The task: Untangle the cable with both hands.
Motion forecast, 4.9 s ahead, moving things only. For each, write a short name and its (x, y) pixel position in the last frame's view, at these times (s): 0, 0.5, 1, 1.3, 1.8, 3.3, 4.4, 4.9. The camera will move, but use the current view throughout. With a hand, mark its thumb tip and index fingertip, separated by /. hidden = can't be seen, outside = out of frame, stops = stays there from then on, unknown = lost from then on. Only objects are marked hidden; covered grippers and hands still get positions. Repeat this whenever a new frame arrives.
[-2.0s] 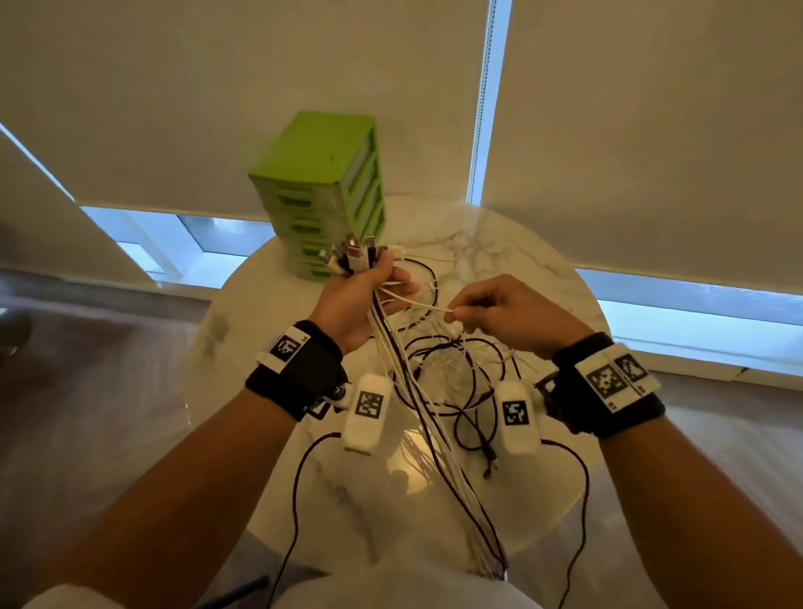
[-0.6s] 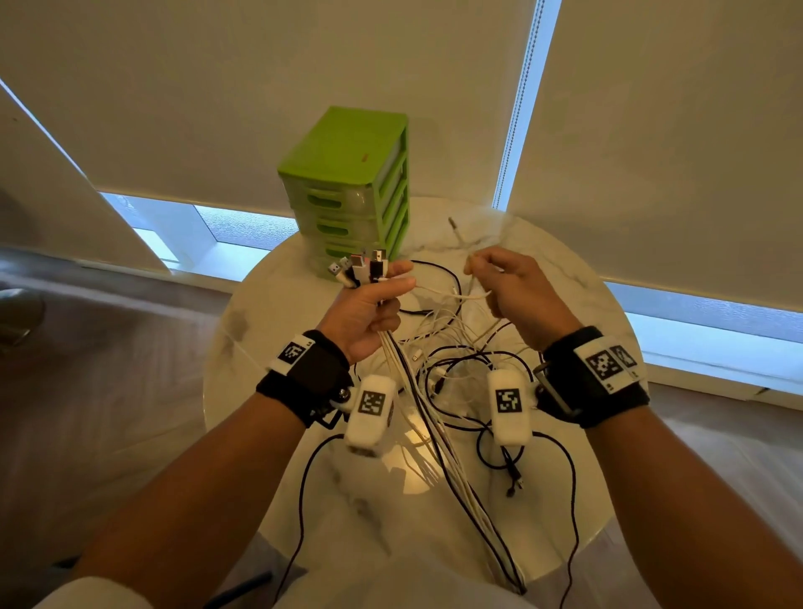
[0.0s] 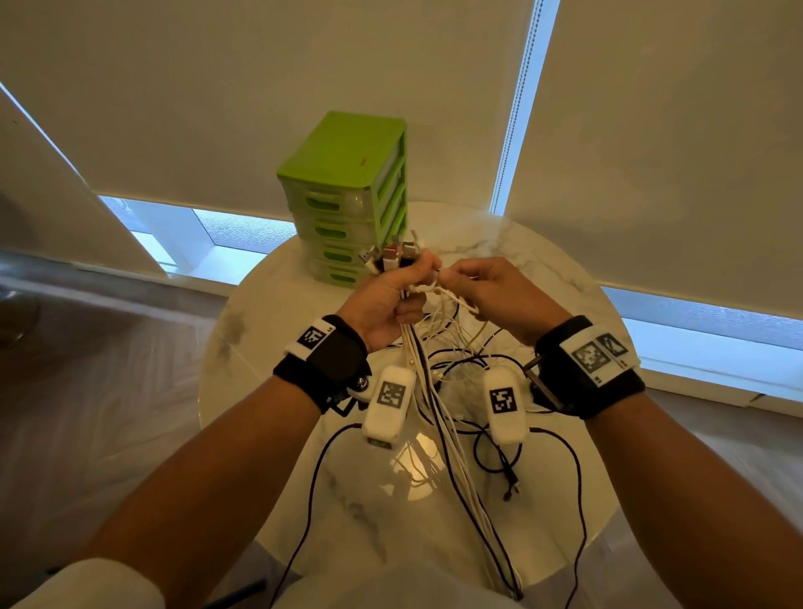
bundle of white and black cables: (419, 364) (454, 362) (586, 357) (665, 373) (693, 395) (670, 411) (371, 421) (351, 424)
white cable: (439, 291) (611, 325) (627, 310) hidden hidden hidden hidden hidden
left hand: (425, 255)/(432, 266) (452, 245)/(455, 275) (609, 226)/(618, 249) (691, 263)/(701, 292) (722, 332)/(751, 339) (672, 280)/(667, 332) (359, 322)/(369, 333) (333, 335)/(345, 338)
right hand: (443, 269)/(438, 291) (684, 215)/(756, 202) (634, 294)/(601, 310) (681, 345)/(659, 341) (745, 292)/(717, 267) (692, 397)/(671, 376) (412, 346)/(417, 361) (430, 393)/(420, 382)

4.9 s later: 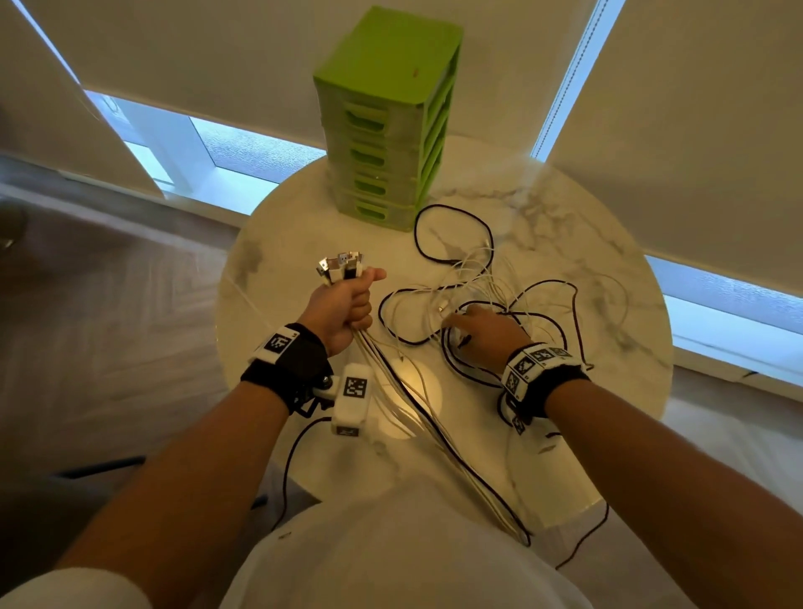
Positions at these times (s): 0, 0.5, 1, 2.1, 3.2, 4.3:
bundle of white and black cables: (383, 367) (385, 357) (436, 330) (436, 319) (441, 317) (432, 280)
white cable: (462, 291) (467, 263) (446, 258) (454, 269) (534, 246) (426, 157)
tangled black cable: (464, 314) (464, 314) (464, 314) (464, 314) (464, 314) (502, 302)
left hand: (369, 273)/(382, 277) (377, 265)/(391, 264) (439, 245)/(456, 238) (439, 217)/(438, 227) (472, 212)/(488, 212) (386, 141)/(398, 146)
right hand: (460, 342)/(449, 331) (479, 260)/(473, 258) (444, 242)/(472, 234) (449, 281)/(448, 290) (504, 244)/(502, 233) (569, 283)/(572, 289)

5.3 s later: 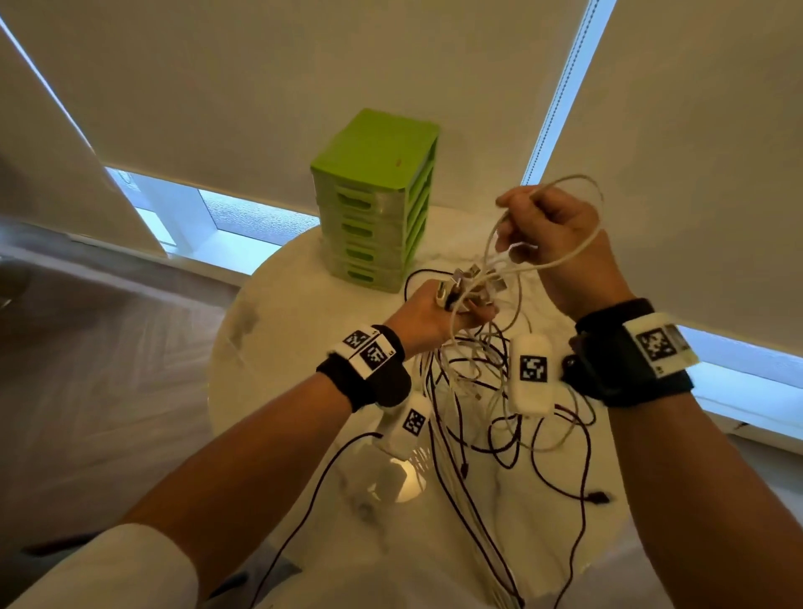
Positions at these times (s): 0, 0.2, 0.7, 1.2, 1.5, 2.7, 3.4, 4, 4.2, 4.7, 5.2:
bundle of white and black cables: (433, 377) (425, 368) (399, 354) (410, 323) (418, 319) (500, 364) (760, 427) (790, 407) (772, 417) (733, 445) (699, 417)
white cable: (552, 261) (503, 268) (407, 255) (439, 246) (462, 249) (638, 256) hidden hidden hidden hidden hidden
tangled black cable: (483, 389) (483, 389) (476, 332) (576, 356) stops
left hand: (482, 312)/(482, 301) (461, 288)/(463, 281) (375, 236)/(384, 240) (402, 197)/(413, 203) (425, 198)/(436, 203) (566, 302)/(558, 307) outside outside outside (775, 359)/(795, 382) (722, 347)/(744, 353)
right hand: (511, 198)/(497, 200) (457, 279)/(461, 252) (529, 321)/(531, 324) (450, 321)/(453, 287) (460, 255)/(471, 238) (712, 261)/(734, 245) (761, 411)/(757, 375) (707, 441)/(709, 467) (696, 458)/(702, 476) (768, 398)/(758, 375) (710, 305)/(687, 320)

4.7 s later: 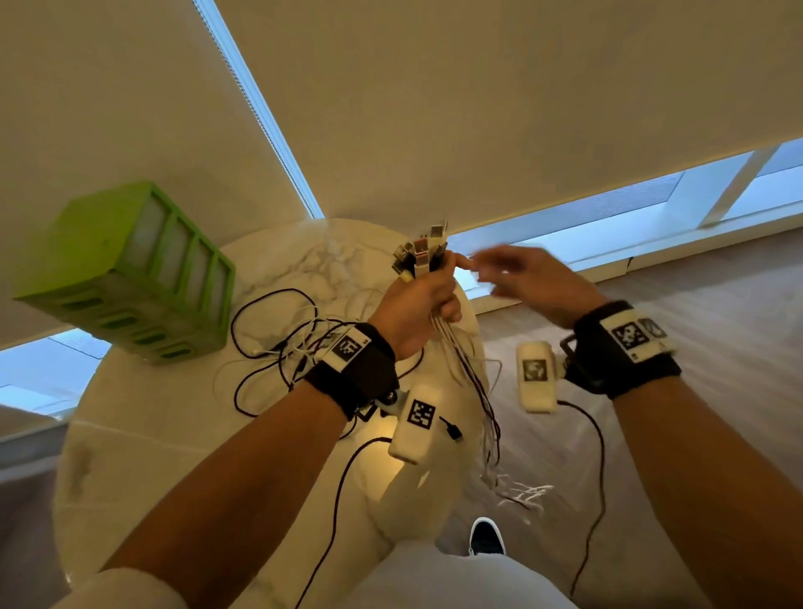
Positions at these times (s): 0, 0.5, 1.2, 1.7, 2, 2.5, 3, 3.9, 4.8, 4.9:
bundle of white and black cables: (454, 349) (416, 343) (408, 320) (401, 335) (343, 344) (248, 408) (235, 449) (218, 468) (171, 439) (171, 438)
white cable: hidden hidden hidden hidden hidden hidden (308, 351) (300, 358) (178, 377) (178, 375)
left hand: (450, 256)/(467, 269) (411, 268)/(417, 269) (400, 235)/(414, 221) (404, 254)/(408, 256) (290, 250)/(310, 274) (198, 334)/(223, 337) (170, 371)/(187, 383) (161, 379)/(178, 389) (171, 353)/(149, 359) (168, 352)/(142, 362)
right hand: (480, 285)/(469, 268) (355, 248)/(367, 264) (348, 219)/(346, 211) (336, 237)/(341, 247) (295, 320)/(298, 317) (249, 449)/(283, 452) (297, 385)/(302, 386) (291, 389)/(304, 382) (107, 344)/(109, 340) (108, 344)/(106, 340)

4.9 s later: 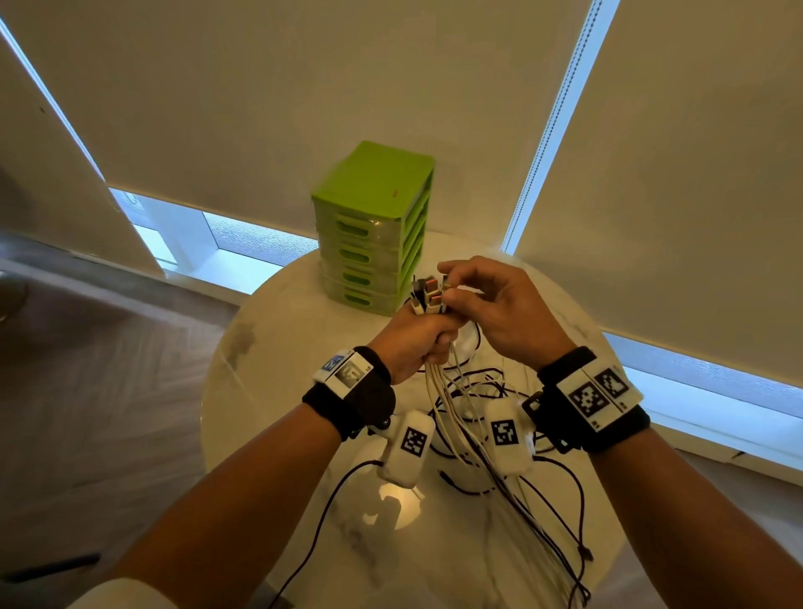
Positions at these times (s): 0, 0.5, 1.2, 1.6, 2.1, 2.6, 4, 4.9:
bundle of white and black cables: (442, 396) (445, 370) (417, 338) (417, 369) (442, 366) (444, 380) (558, 371) (745, 385)
white cable: (462, 345) (460, 357) (456, 365) (500, 290) (595, 289) (521, 174) outside hidden
left hand: (459, 320)/(454, 321) (454, 306)/(467, 305) (387, 186)/(419, 194) (454, 281)/(470, 268) (473, 254)/(490, 269) (490, 298)/(496, 306) (661, 345)/(638, 344) outside
right hand: (449, 293)/(447, 289) (427, 271)/(408, 260) (473, 372)/(473, 377) (492, 278)/(481, 270) (460, 354)/(460, 359) (519, 202)/(504, 196) (736, 346)/outside (686, 443)/(715, 472)

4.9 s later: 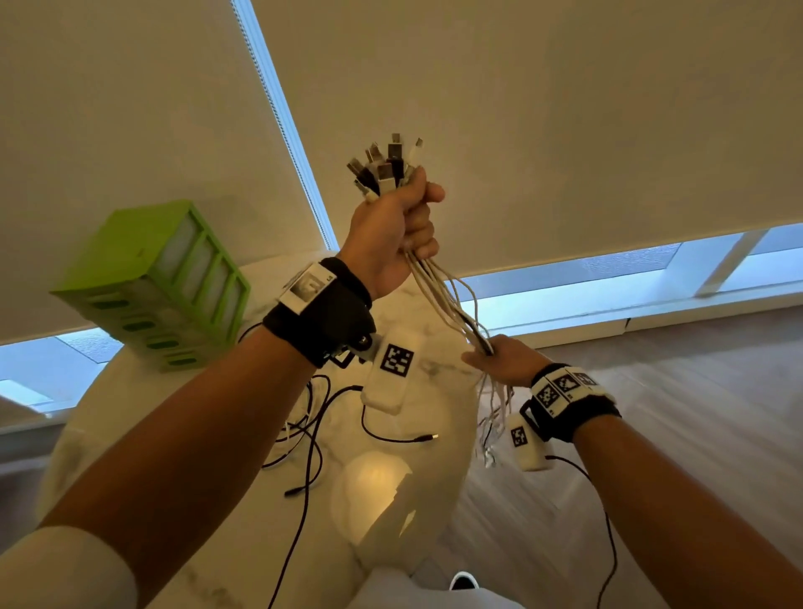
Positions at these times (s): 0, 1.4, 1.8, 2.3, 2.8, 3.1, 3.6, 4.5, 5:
bundle of white and black cables: (442, 295) (430, 360) (392, 357) (385, 355) (349, 383) (299, 411) (215, 437) (207, 486) (209, 482)
left hand: (420, 172)/(440, 199) (433, 307)/(442, 309) (377, 271)/(396, 265) (381, 266)/(388, 267) (356, 314)/(341, 326) (287, 339)/(284, 350) (207, 374)/(201, 376) (176, 405)/(183, 411) (173, 403)/(185, 404)
right hand: (465, 357)/(487, 371) (375, 225)/(370, 246) (320, 269)/(330, 272) (327, 248)/(338, 257) (265, 284)/(288, 290) (207, 324)/(236, 340) (121, 369)/(152, 380) (288, 404)/(292, 405) (268, 401)/(272, 403)

